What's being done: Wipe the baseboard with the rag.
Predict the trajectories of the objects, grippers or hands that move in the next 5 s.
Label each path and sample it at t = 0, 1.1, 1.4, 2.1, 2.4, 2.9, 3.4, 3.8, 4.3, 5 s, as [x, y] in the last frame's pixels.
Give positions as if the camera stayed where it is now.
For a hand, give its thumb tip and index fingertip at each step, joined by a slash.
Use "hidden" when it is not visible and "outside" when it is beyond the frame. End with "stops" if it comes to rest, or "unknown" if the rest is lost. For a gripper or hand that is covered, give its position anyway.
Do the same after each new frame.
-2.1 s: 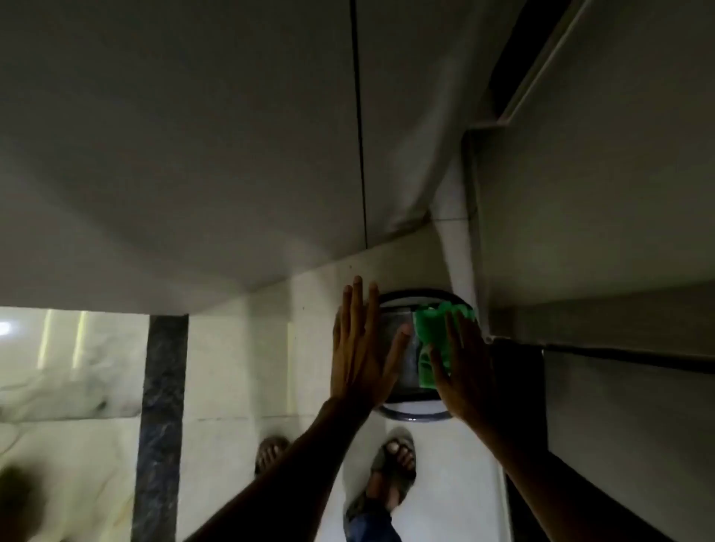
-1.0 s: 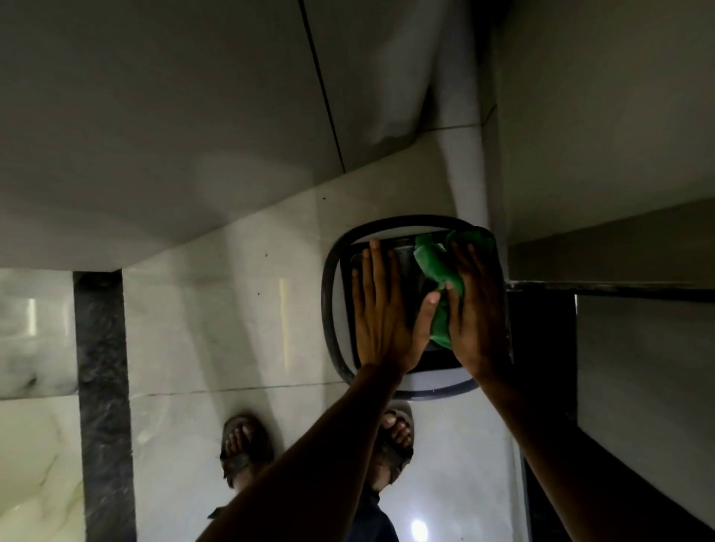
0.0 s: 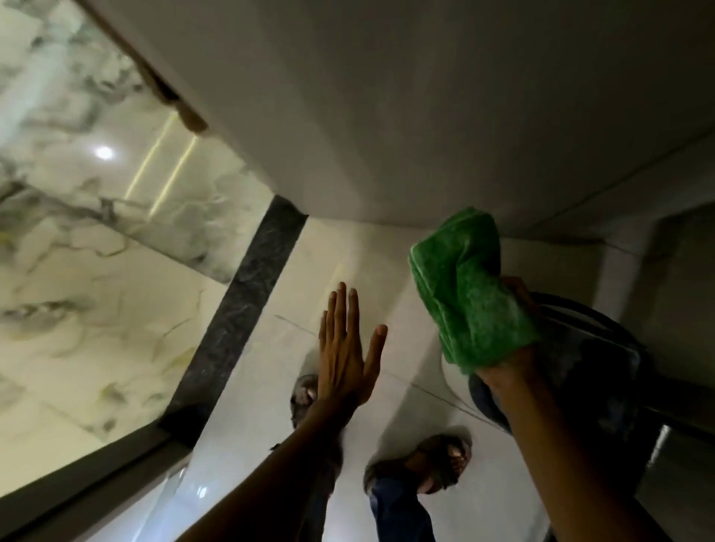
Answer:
green rag: [469, 291] [207, 341] [201, 371] [194, 387] [199, 376] [229, 322] [249, 283] [282, 230] [285, 222] [259, 262]
left hand: [377, 324]/[346, 289] [204, 422]/[181, 422] [243, 422]/[221, 414] [243, 423]/[214, 425] [244, 422]/[214, 424] [252, 405]/[222, 401] [265, 387]/[240, 374] [267, 387]/[242, 373] [267, 386]/[241, 373] [250, 408]/[227, 401]
right hand: [492, 291]/[479, 288] [203, 332]/[208, 327] [199, 371]/[191, 353] [199, 408]/[181, 405] [204, 394]/[186, 390] [224, 335]/[212, 323] [243, 295]/[234, 280] [272, 238]/[273, 221] [277, 228]/[280, 212] [250, 273]/[247, 254]

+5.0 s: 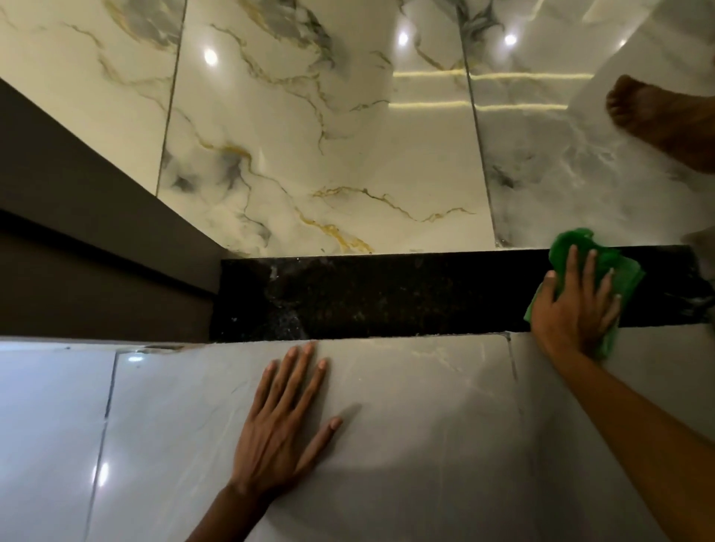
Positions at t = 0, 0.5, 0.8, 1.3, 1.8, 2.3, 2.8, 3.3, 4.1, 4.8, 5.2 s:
green rag: [587, 282] [441, 272] [333, 282] [276, 296] [324, 303] [408, 285] [521, 280] [678, 291] [622, 332] [537, 307] [422, 285]
left hand: [334, 414]/[318, 357] [288, 427]/[245, 368] [292, 426]/[240, 365] [292, 428]/[227, 368] [303, 420]/[244, 363] [360, 420]/[324, 355] [370, 418]/[341, 351] [372, 416]/[345, 350] [373, 415]/[347, 349] [346, 414]/[313, 354] [310, 421]/[271, 364]
right hand: [553, 275]/[580, 251] [412, 286]/[419, 249] [305, 305]/[307, 261] [258, 327]/[241, 300] [307, 336]/[291, 303] [387, 305]/[384, 270] [499, 283]/[503, 252] [658, 285]/[683, 272] [588, 323]/[624, 311] [499, 309]/[524, 281] [393, 298]/[408, 259]

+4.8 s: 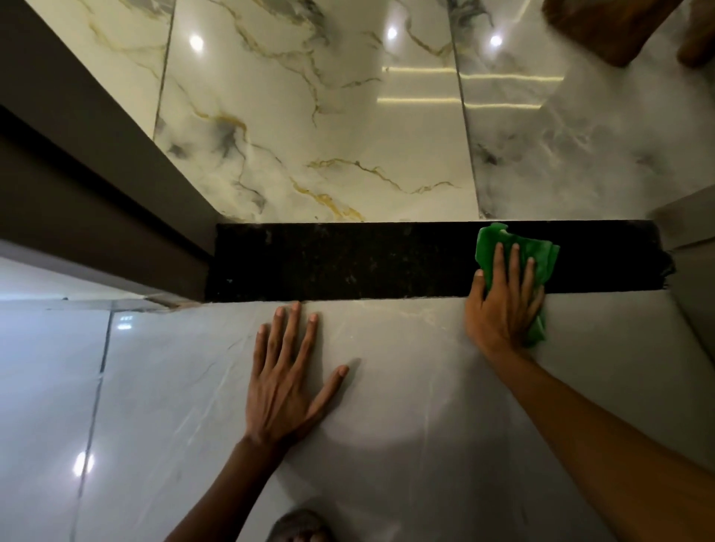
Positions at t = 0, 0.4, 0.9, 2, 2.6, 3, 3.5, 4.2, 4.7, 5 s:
green rag: [516, 270] [410, 250] [300, 244] [368, 261] [370, 261] [391, 257] [580, 241] [642, 258] [606, 257] [532, 246]
left hand: [338, 367]/[307, 313] [303, 374]/[266, 322] [291, 387]/[250, 334] [337, 361]/[293, 307] [345, 377]/[307, 319] [353, 375]/[323, 317] stops
right hand: [481, 273]/[505, 248] [383, 261]/[397, 225] [277, 275]/[268, 235] [350, 285]/[349, 251] [352, 284]/[349, 249] [371, 278]/[373, 244] [558, 240]/[576, 219] [612, 256]/[640, 246] [569, 249]/[599, 238] [499, 246]/[525, 226]

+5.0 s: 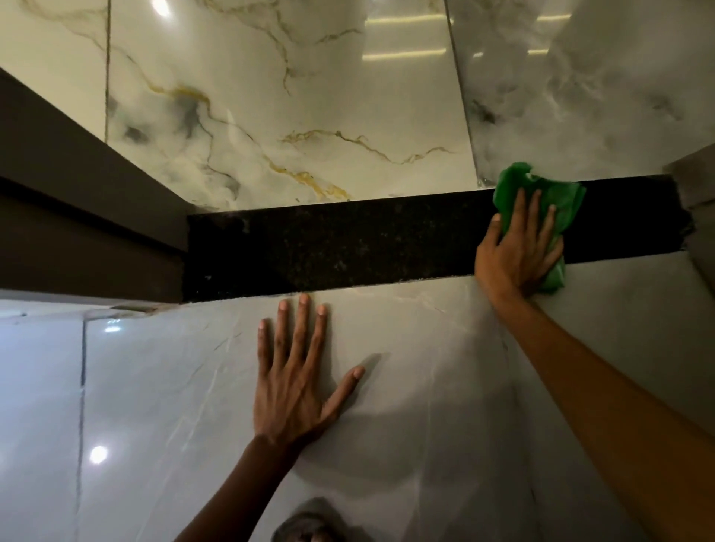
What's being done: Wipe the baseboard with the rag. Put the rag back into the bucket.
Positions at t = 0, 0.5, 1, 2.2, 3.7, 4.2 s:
green rag: [537, 215] [391, 218] [351, 237] hidden outside outside
right hand: [501, 217]/[529, 192] [371, 236]/[374, 202] [343, 267]/[325, 240] unknown

